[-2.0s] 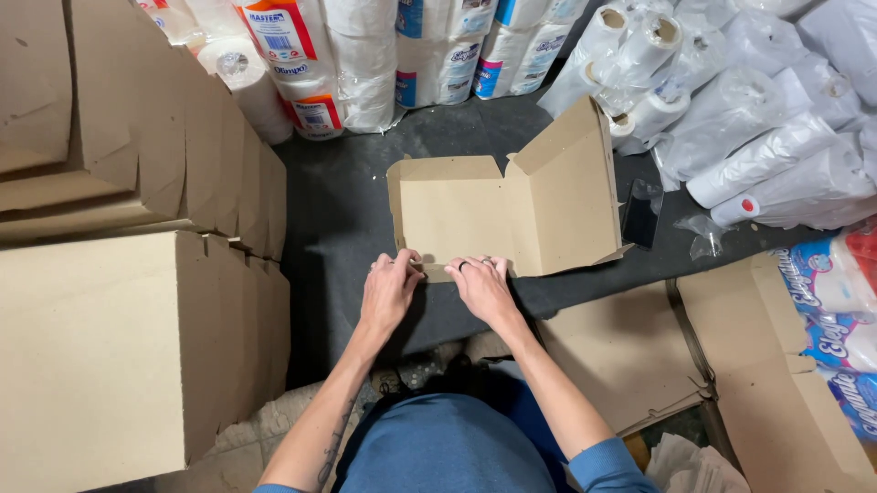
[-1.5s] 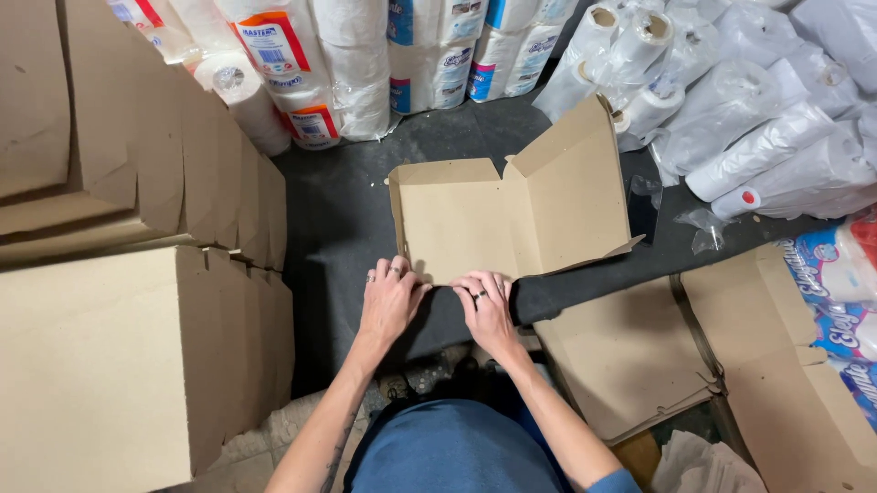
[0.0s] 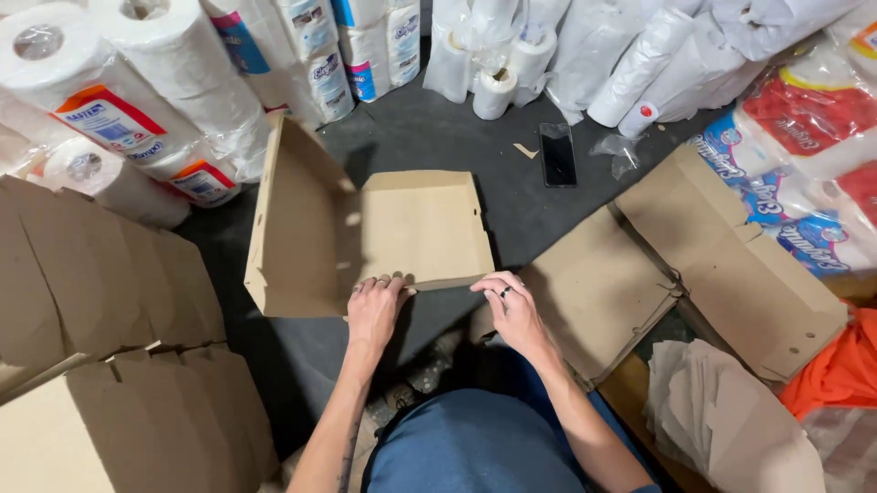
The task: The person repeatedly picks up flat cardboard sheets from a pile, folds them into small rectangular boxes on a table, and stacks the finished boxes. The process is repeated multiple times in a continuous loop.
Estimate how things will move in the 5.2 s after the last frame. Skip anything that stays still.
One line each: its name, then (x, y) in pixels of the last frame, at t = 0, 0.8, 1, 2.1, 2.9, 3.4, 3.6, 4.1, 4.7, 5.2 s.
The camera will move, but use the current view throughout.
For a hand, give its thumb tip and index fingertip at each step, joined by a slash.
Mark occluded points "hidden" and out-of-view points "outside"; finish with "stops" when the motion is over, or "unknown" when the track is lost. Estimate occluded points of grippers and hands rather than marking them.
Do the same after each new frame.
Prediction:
brown cardboard box: (370, 230) (361, 232) (360, 233) (401, 227) (387, 227) (381, 229) (379, 229) (355, 242) (386, 233) (377, 212)
left hand: (410, 297)/(400, 294) (413, 281)/(405, 286) (413, 281)/(404, 287) (402, 300)/(401, 299) (402, 297)/(401, 300) (400, 296)/(399, 302) (400, 296)/(398, 302) (400, 300)/(397, 306) (391, 353)/(408, 334) (414, 310)/(426, 296)
right hand: (486, 292)/(471, 291) (478, 271)/(480, 270) (470, 272)/(473, 272) (502, 251)/(502, 234) (431, 282)/(431, 280) (430, 282)/(427, 285) (429, 282)/(425, 286) (421, 287)/(422, 293) (447, 277)/(447, 243) (458, 304)/(444, 278)

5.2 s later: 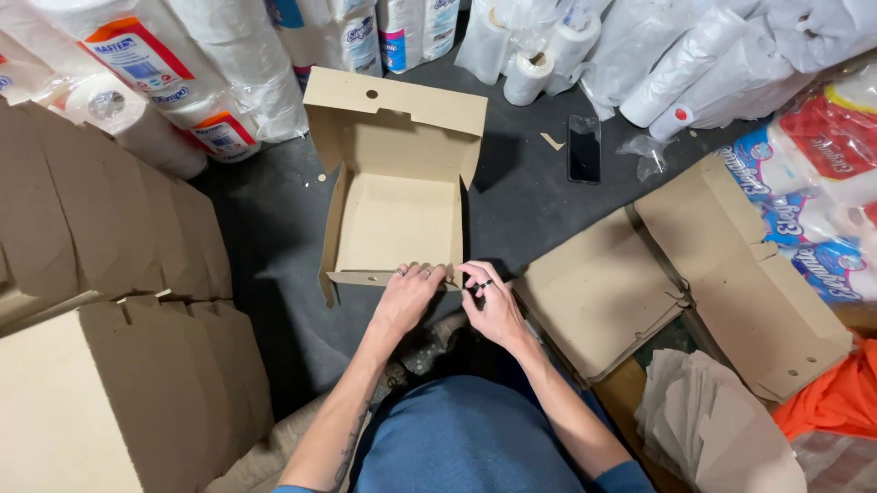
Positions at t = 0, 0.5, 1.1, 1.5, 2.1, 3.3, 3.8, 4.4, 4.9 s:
brown cardboard box: (399, 189) (394, 185) (395, 183) (398, 184) (394, 177) (388, 176) (393, 205) (397, 221) (396, 216)
left hand: (424, 292)/(438, 280) (428, 267)/(423, 265) (361, 307)/(374, 284) (344, 286)/(347, 282) (336, 281)/(340, 281) (346, 300)/(358, 281) (352, 296)/(354, 276) (344, 262)/(331, 263) (351, 265)/(340, 261)
right hand: (470, 292)/(460, 264) (464, 267)/(460, 263) (444, 267)/(446, 262) (446, 267)/(440, 259) (384, 275)/(382, 270) (435, 146)/(440, 137) (458, 177)/(465, 199) (465, 267)/(485, 250) (454, 254)/(465, 243)

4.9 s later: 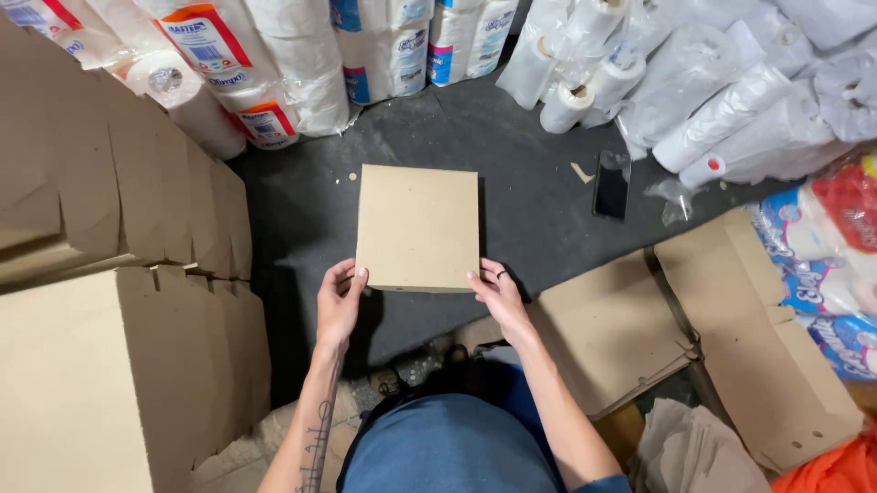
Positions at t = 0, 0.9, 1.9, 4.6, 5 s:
brown cardboard box: (418, 229) (188, 381) (68, 336) stops
brown cardboard box: (754, 336) (754, 336) (754, 336) (839, 319) (847, 253)
left hand: (367, 271)/(356, 265) (351, 405)/(360, 392) (363, 447)/(364, 427) unknown
right hand: (469, 275)/(480, 265) (301, 440)/(267, 334) (221, 450)/(244, 413) (809, 337)/(795, 344) (808, 330)/(800, 343)

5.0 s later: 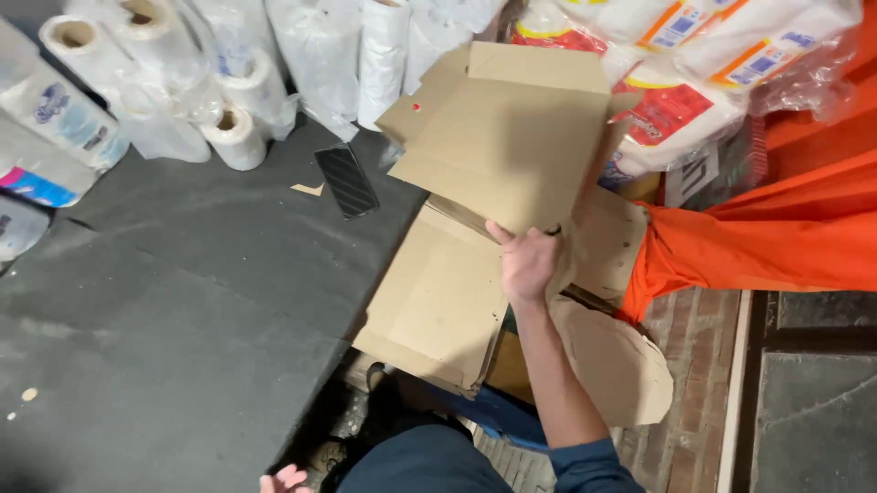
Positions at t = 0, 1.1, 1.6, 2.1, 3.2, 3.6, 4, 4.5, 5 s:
brown cardboard box: (514, 157) outside (77, 475) (73, 465) (99, 420) (123, 418) (153, 377) (71, 460) (71, 442)
left hand: (260, 471)/(285, 465) outside (223, 482)/(210, 454) (182, 438)/(172, 429) (218, 411)/(197, 407) (248, 431)/(232, 415) outside/(255, 492) outside outside
right hand: (538, 231)/(539, 246) outside (250, 456)/(240, 436) (231, 401)/(251, 408) (255, 403)/(244, 388) (258, 384)/(262, 391) (260, 364)/(267, 372) (196, 477)/(207, 453) (176, 449)/(191, 436)

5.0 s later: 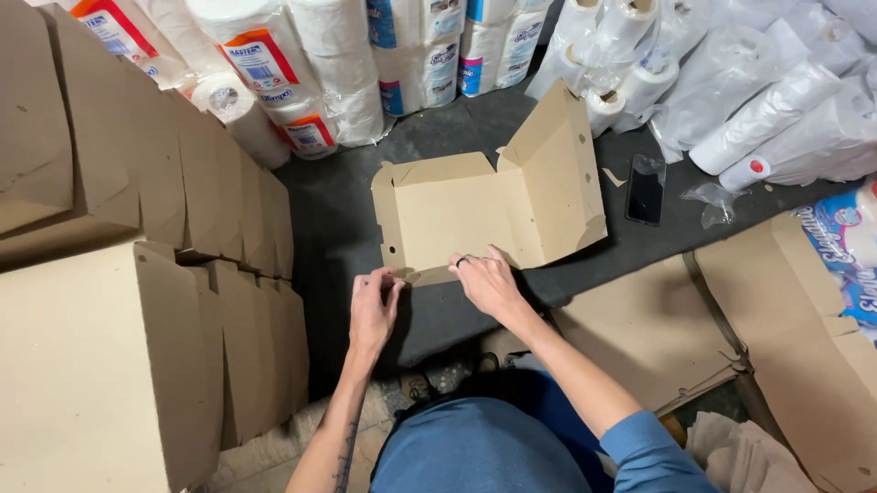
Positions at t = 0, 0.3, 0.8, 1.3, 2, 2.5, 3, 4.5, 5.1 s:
brown cardboard box: (493, 205) (494, 202) (494, 201) (514, 215) (466, 237) (436, 213) (433, 212) (480, 221) (474, 219)
left hand: (399, 285)/(398, 274) (414, 280)/(408, 269) (422, 280)/(418, 273) (463, 331)/(455, 326) (426, 314)/(435, 305) (468, 293)/(457, 285) (470, 276)/(459, 272) (446, 275)/(444, 276) (443, 275)/(442, 278)
right hand: (452, 270)/(457, 271) (454, 270)/(456, 270) (454, 273)/(455, 271) (480, 311)/(507, 301) (573, 292)/(553, 257) (534, 307)/(534, 288) (536, 292)/(540, 291) (487, 295)/(485, 284) (476, 274)/(480, 274)

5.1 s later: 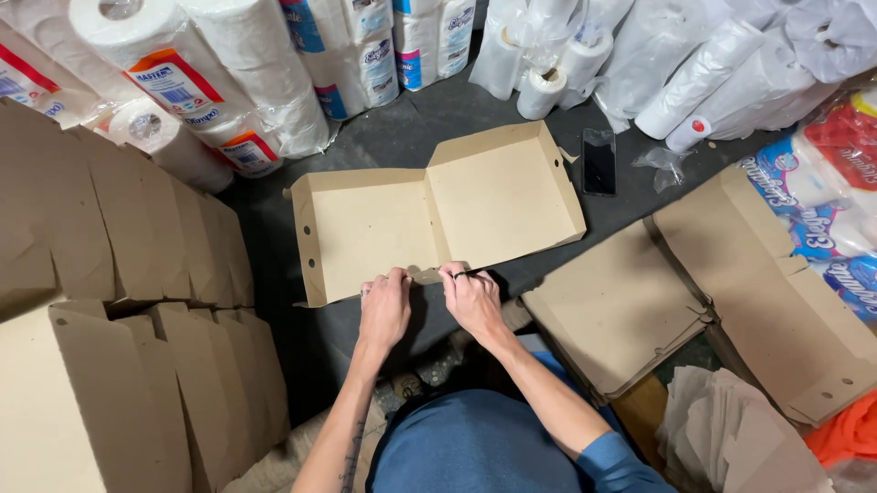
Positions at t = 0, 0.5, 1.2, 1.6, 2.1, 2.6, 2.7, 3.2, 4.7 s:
brown cardboard box: (432, 219) (429, 216) (432, 189) (427, 172) stops
left hand: (409, 281)/(408, 283) (404, 287)/(408, 278) (412, 327)/(423, 319) (449, 298)/(459, 283) (447, 277)/(445, 281) (422, 289)/(418, 274) (412, 296)/(403, 282) (361, 290)/(366, 288) (369, 319)/(379, 287)
right hand: (441, 275)/(445, 274) (430, 280)/(437, 284) (471, 246)/(472, 237) (472, 284)/(476, 280) (485, 283)/(481, 281) (463, 283)/(466, 278) (464, 283)/(467, 278) (466, 288)/(470, 287) (471, 176)/(490, 164)

